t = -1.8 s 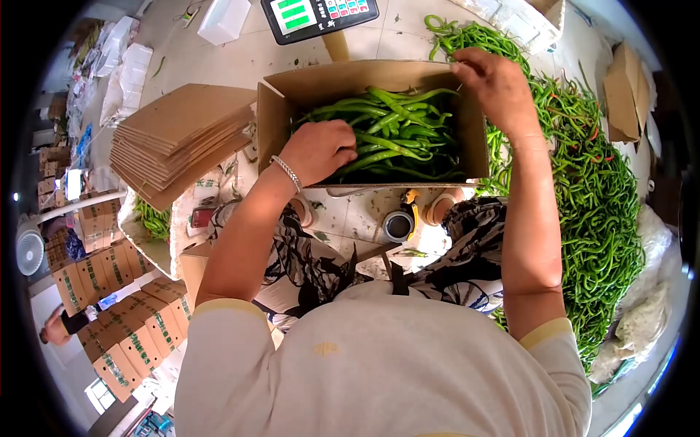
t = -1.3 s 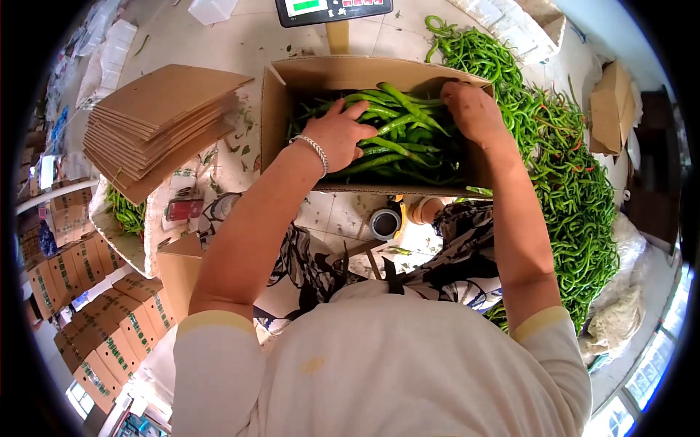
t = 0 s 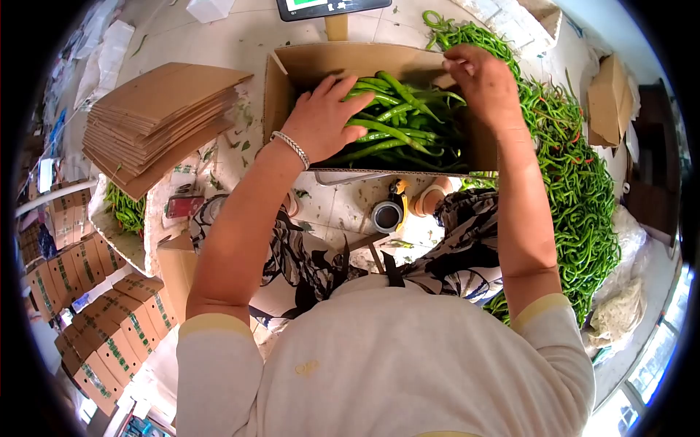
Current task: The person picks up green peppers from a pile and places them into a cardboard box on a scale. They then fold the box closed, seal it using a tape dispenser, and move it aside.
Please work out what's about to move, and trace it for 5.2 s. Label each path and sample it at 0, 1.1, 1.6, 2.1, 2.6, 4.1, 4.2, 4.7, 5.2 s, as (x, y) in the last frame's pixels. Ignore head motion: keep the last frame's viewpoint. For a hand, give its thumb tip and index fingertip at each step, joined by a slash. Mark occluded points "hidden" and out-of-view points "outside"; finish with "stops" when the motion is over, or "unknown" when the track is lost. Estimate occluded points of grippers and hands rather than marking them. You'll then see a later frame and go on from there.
left hand: (360, 135)/(373, 98) (400, 161)/(427, 110) (386, 172)/(424, 116) (386, 172)/(424, 119) (387, 168)/(429, 118) (385, 168)/(427, 120) (387, 167)/(424, 120) (442, 122)/(451, 122) (434, 116)/(434, 107)
right hand: (449, 63)/(450, 58) (516, 69)/(515, 71) (509, 89)/(511, 88) (519, 100)/(524, 95) (521, 99)/(526, 97) (476, 150)/(469, 143) (487, 149)/(481, 143) (489, 138)/(491, 136) (489, 141)/(494, 141)

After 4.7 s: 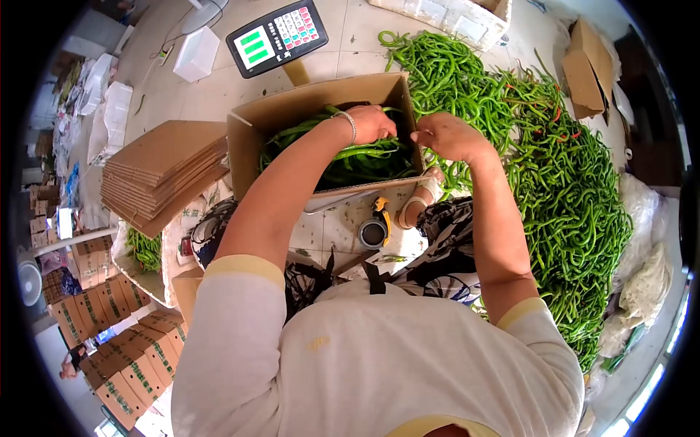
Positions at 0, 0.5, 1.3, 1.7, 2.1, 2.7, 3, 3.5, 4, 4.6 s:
cardboard box of green peppers: (326, 140) (335, 133) (323, 143) (320, 148) (325, 144) (321, 149) (312, 155) (323, 147) (332, 152) (315, 146)
left hand: (382, 136)/(393, 133) (379, 132)/(378, 124) (308, 116)/(309, 100) (353, 184)/(368, 147) (355, 177)/(365, 137) (222, 158)/(215, 149) (269, 171)/(262, 176) (300, 168)/(284, 159) (291, 140)/(262, 120) (314, 162)/(312, 133)
right hand: (414, 137)/(421, 135) (413, 140)/(424, 139) (409, 143)/(428, 146) (404, 161)/(419, 162) (386, 168)/(386, 158) (378, 163)/(383, 155) (370, 172)/(384, 168) (371, 156)/(384, 147) (385, 179)/(397, 179) (349, 166)/(335, 142)

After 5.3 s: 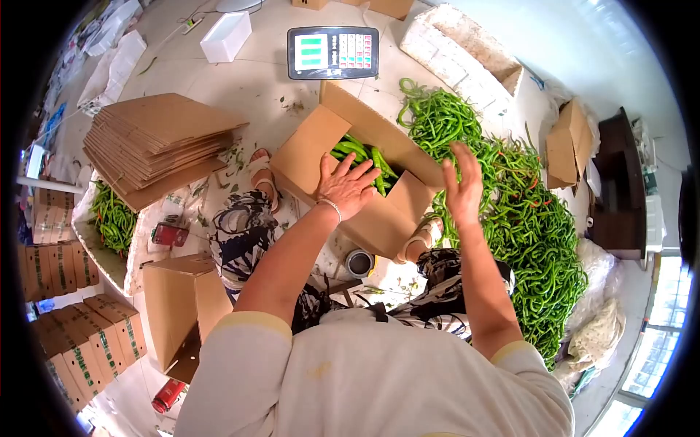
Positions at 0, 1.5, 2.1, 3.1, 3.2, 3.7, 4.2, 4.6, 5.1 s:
cardboard box of green peppers: (359, 169) (348, 181) (348, 193) (357, 179) (356, 180) (351, 185) (346, 188) stops
yellow tape dispenser: (361, 263) (361, 263) hidden (452, 178) (423, 170) (355, 157) (356, 165) (348, 164) (330, 156)
left hand: (370, 189)/(375, 169) (320, 143)/(292, 116) (321, 143)/(290, 120) (321, 142)/(299, 123) (318, 142)/(293, 126) (318, 143)/(295, 124) (340, 143)/(345, 151) (329, 141)/(335, 144) (310, 133)/(312, 133)
right hand: (445, 161)/(453, 146) (402, 203)/(403, 191) (370, 251)/(375, 254) (455, 193)/(456, 166) (433, 185)/(435, 155) (361, 183)/(380, 153) (354, 204)/(382, 155) (350, 206)/(375, 151) (344, 198)/(336, 153)

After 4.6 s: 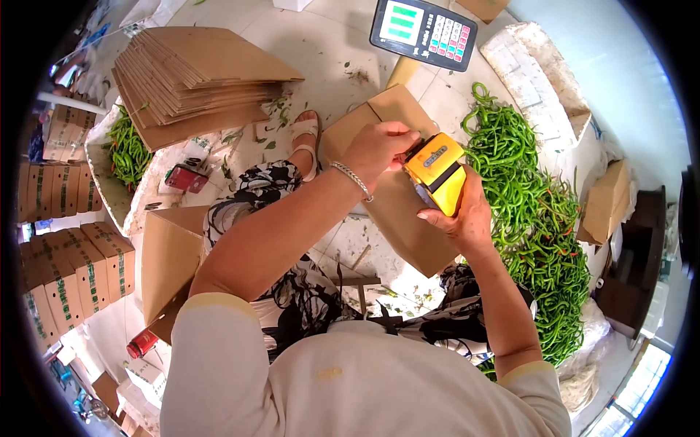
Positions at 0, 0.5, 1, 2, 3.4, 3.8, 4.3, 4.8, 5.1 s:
cardboard box of green peppers: (394, 186) (394, 186) (394, 186) (403, 172) (442, 198) (438, 190) (434, 157) (433, 152) (427, 150)
yellow tape dispenser: (436, 173) (417, 158) (430, 170) (432, 163) (476, 274) (470, 265) (444, 232) (423, 227) (409, 225)
left hand: (416, 134)/(419, 139) (389, 114)/(390, 115) (331, 103)/(329, 104) (359, 113)/(365, 130) (425, 119)/(420, 104) (442, 149)/(446, 131) (465, 158)/(463, 138) (462, 156)/(454, 143) (461, 156)/(455, 145)
right hand: (418, 219)/(460, 162) (416, 209)/(424, 154) (432, 207)/(436, 159) (432, 203)/(440, 158) (476, 307)/(486, 276) (465, 291)/(476, 264) (442, 260)/(453, 232) (427, 247)/(429, 223) (416, 243)/(416, 233)

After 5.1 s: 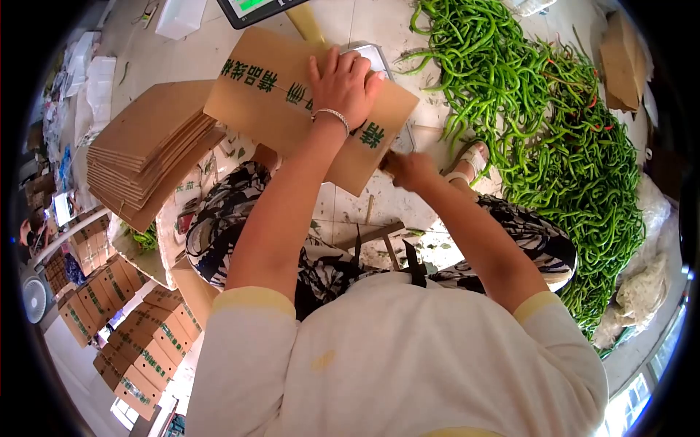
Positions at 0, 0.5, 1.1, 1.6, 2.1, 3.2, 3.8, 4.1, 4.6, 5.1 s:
cardboard box of green peppers: (311, 107) (314, 101) (320, 126) (327, 132) (332, 137) (340, 139) stops
yellow tape dispenser: (389, 165) (363, 214) (426, 189) (420, 197) (413, 215) (356, 272) (368, 289) (381, 255) (431, 206) (415, 194)
left hand: (378, 78)/(366, 69) (283, 56)/(266, 38) (268, 126)/(251, 105) (325, 127)/(300, 102) (269, 172)/(247, 170) (213, 193)/(210, 178) (332, 254)/(346, 247) (356, 204)/(363, 200) (249, 72)/(249, 75) (319, 112)/(326, 104)
right hand: (400, 183)/(397, 172) (366, 226)/(373, 194) (424, 189)/(443, 163) (419, 204)/(438, 170) (412, 223)/(432, 184) (373, 296)/(368, 272) (392, 301)/(374, 300) (400, 285)/(393, 256) (440, 243)/(440, 199) (420, 222)/(420, 180)

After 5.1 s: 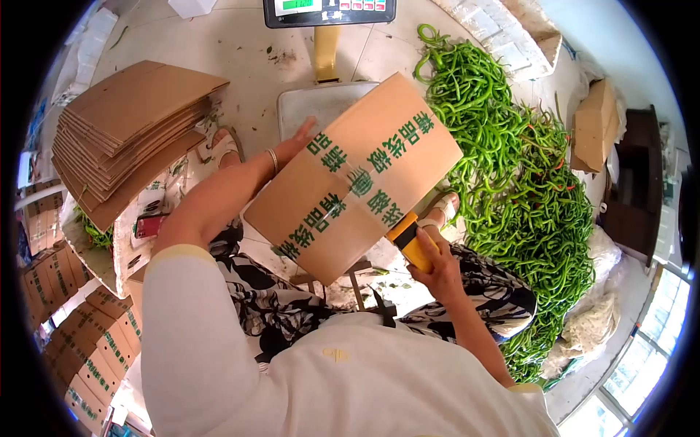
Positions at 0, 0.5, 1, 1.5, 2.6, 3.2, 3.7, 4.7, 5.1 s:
cardboard box of green peppers: (354, 178) (368, 190) (348, 168) (344, 147) (334, 208) (304, 173) (290, 137) (274, 151) (278, 142)
yellow tape dispenser: (412, 243) (420, 257) (399, 223) (393, 216) (349, 172) (378, 249) (347, 190) (349, 268) (349, 268)
left hand: (324, 142)/(330, 135) (317, 121)/(317, 110) (334, 87)/(316, 94) (324, 81)/(310, 99) (337, 207)/(322, 159) (312, 174)/(293, 120) (310, 176)/(288, 119) (271, 166)/(228, 157) (192, 175)/(217, 149)
right hand: (412, 268)/(420, 231) (419, 286)/(435, 248) (397, 255)/(414, 206) (392, 240)/(403, 204) (343, 170)/(366, 112) (375, 254)/(389, 221) (341, 186)/(348, 175) (417, 82)/(443, 73) (412, 61)/(407, 62)

